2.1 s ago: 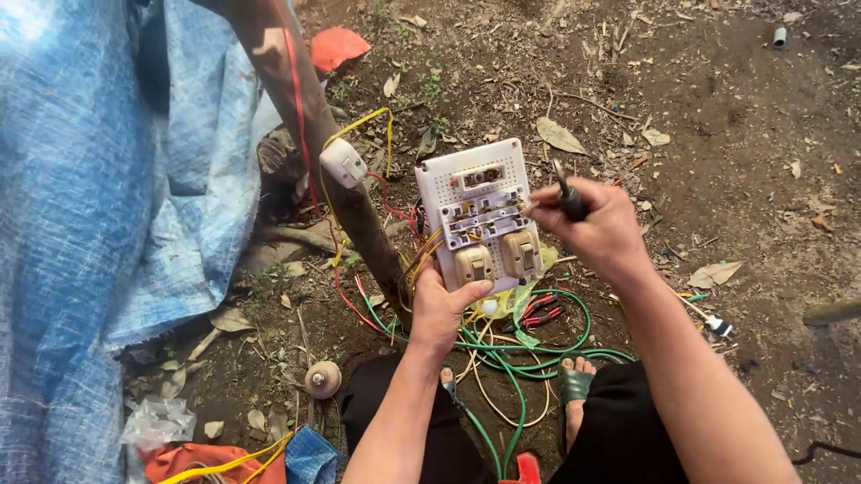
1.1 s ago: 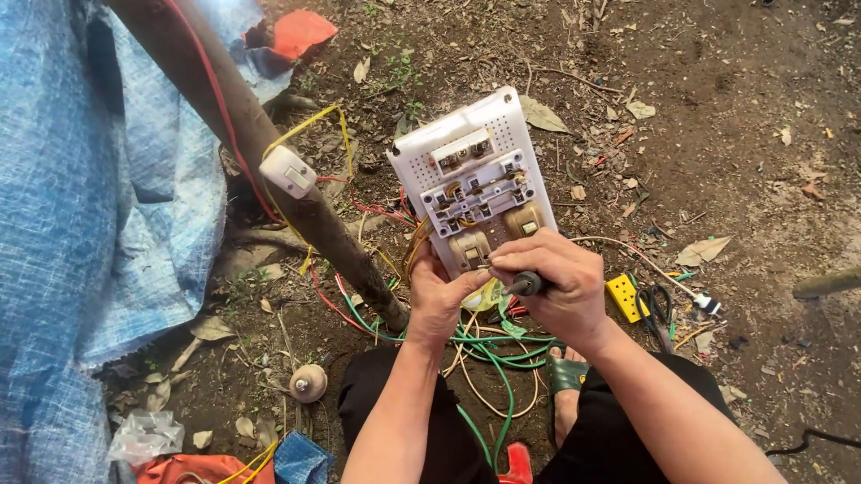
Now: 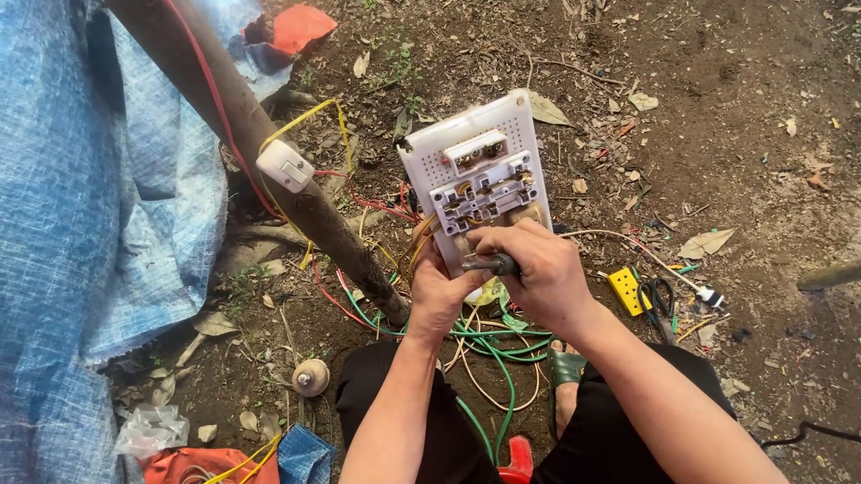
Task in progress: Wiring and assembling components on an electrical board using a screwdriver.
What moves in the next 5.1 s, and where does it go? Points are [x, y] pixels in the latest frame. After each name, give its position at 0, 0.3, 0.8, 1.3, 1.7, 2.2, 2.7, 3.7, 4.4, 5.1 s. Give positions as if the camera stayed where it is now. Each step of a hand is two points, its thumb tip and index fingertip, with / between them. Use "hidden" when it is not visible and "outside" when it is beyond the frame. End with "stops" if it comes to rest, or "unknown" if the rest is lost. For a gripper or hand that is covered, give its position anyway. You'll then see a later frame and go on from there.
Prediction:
white electrical switchboard: [479, 186] [473, 181] [473, 183] [478, 189] [485, 209] stops
black-handled screwdriver: [494, 265] [488, 274] [470, 288] [497, 253] [490, 239] [526, 203] [523, 224] [504, 236] stops
left hand: [497, 278]/[454, 225] [487, 267]/[451, 224] [485, 257]/[451, 220] [497, 266]/[464, 229] [501, 267]/[477, 243] [497, 253]/[469, 232] [493, 251]/[466, 233] [496, 255]/[468, 238] stops
right hand: [490, 247]/[480, 253] [484, 250]/[479, 257] [469, 259]/[474, 260] [483, 258]/[480, 247] [486, 257]/[487, 243] [529, 222]/[521, 188] [531, 227]/[540, 205] [502, 245]/[505, 226] [487, 257]/[498, 229] [489, 249]/[494, 230]

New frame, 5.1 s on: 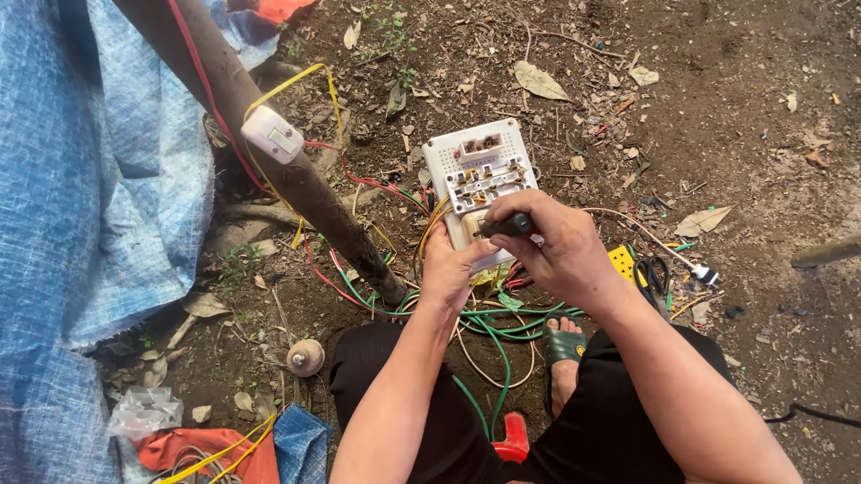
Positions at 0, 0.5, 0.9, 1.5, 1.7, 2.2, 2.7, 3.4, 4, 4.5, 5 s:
right hand: [494, 234]/[500, 214] [497, 240]/[505, 221] [499, 236]/[507, 218] [499, 234]/[510, 216] [500, 233]/[510, 215] [508, 236]/[506, 204] [507, 229]/[507, 191] [513, 230]/[509, 202] [501, 235]/[522, 207] [512, 234]/[512, 193] [516, 233]/[519, 203]

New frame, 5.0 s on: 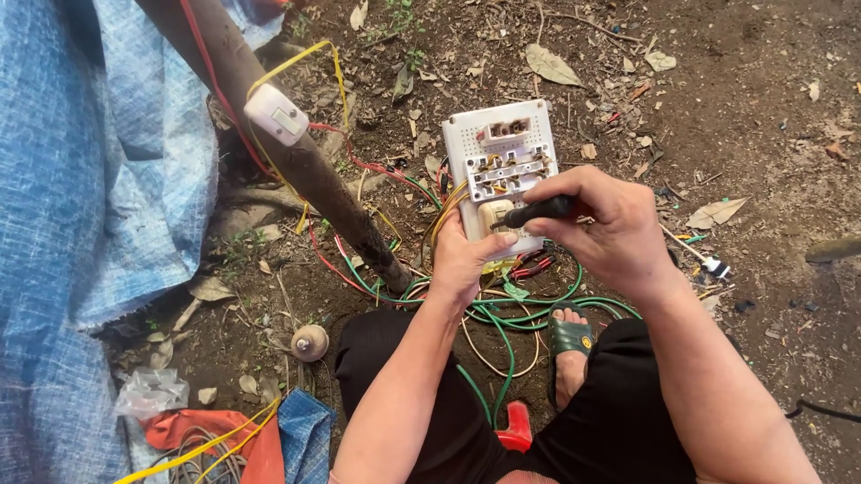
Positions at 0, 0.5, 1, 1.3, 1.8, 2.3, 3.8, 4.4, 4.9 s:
white electrical switchboard: [506, 177] [505, 178] [501, 176] [497, 171] [499, 166] stops
black-handled screwdriver: [535, 211] [530, 222] [526, 222] [528, 228] [524, 230] [530, 228] [529, 232] stops
left hand: [517, 238]/[488, 207] [514, 242]/[487, 209] [512, 239]/[481, 207] [510, 238]/[478, 203] [511, 235]/[476, 199] [512, 232]/[479, 203] [504, 236]/[467, 197] stops
right hand: [532, 226]/[535, 195] [533, 236]/[542, 199] [530, 231]/[529, 212] [524, 244]/[533, 208] [528, 244]/[538, 224] [524, 244]/[528, 201] [523, 250]/[542, 224] [523, 250]/[546, 223] [525, 252]/[517, 237]

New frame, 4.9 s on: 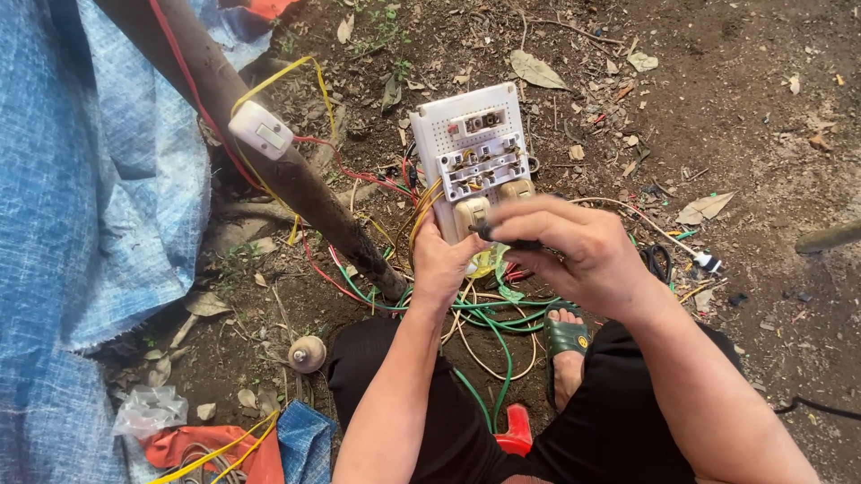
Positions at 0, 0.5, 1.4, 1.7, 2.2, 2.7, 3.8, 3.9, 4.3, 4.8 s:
white electrical switchboard: [479, 167] [470, 162] [458, 156] [468, 158] [475, 162] [472, 164] [470, 167] [471, 164] [471, 166] [454, 175]
black-handled screwdriver: [506, 237] [504, 232] [567, 218] [595, 193] [563, 191] [557, 193] [553, 193] [555, 193] [554, 195] [545, 206]
left hand: [492, 240]/[455, 201] [486, 236]/[447, 197] [477, 233]/[442, 188] [478, 251]/[441, 190] [473, 253]/[442, 191] [469, 244]/[442, 194] [464, 240]/[440, 196] [471, 251]/[444, 199] [478, 255]/[449, 201] [428, 215]/[433, 197]
right hand: [506, 253]/[496, 239] [504, 247]/[504, 227] [590, 221]/[597, 195] [566, 171]/[567, 138] [519, 222]/[528, 169] [509, 237]/[524, 167] [508, 224]/[519, 170] [508, 230]/[521, 170] [508, 237]/[521, 168] [502, 245]/[507, 175]

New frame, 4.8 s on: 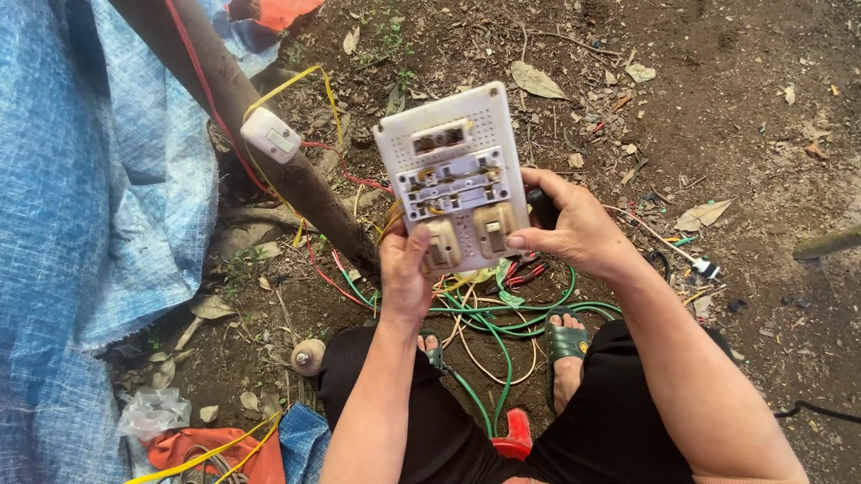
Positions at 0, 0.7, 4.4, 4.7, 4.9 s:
white electrical switchboard: [452, 180] [413, 172] hidden hidden hidden
black-handled screwdriver: [542, 208] [483, 276] hidden hidden hidden
yellow plastic bag: [474, 276] [474, 276] [465, 248] [471, 244] [473, 243]
left hand: [427, 220]/[432, 202] [391, 220]/[403, 209] unknown
right hand: [500, 248]/[504, 179] [480, 284]/[484, 262] [425, 266]/[427, 272] [458, 238]/[458, 242] [458, 236]/[463, 241]

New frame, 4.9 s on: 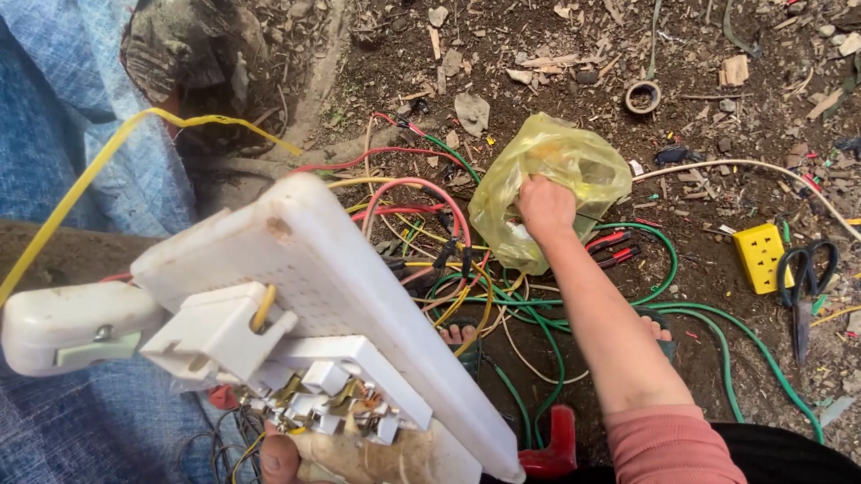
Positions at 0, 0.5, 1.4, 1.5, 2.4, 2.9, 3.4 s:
white electrical switchboard: hidden [313, 357] [305, 348] [302, 350] [305, 339] [301, 389] [319, 457]
yellow plastic bag: [552, 181] [548, 180] [544, 190] [543, 191] [531, 188] [555, 220] [555, 220]
small white plastic cover: hidden [544, 177] [532, 213] [524, 216] [527, 213] [529, 211] hidden
right hand: [525, 191]/[532, 198] [541, 219]/[543, 219] [520, 221]/[545, 201] [510, 224]/[532, 206] [477, 280]/[475, 281] [496, 246]/[499, 238] [544, 275]/[549, 267]

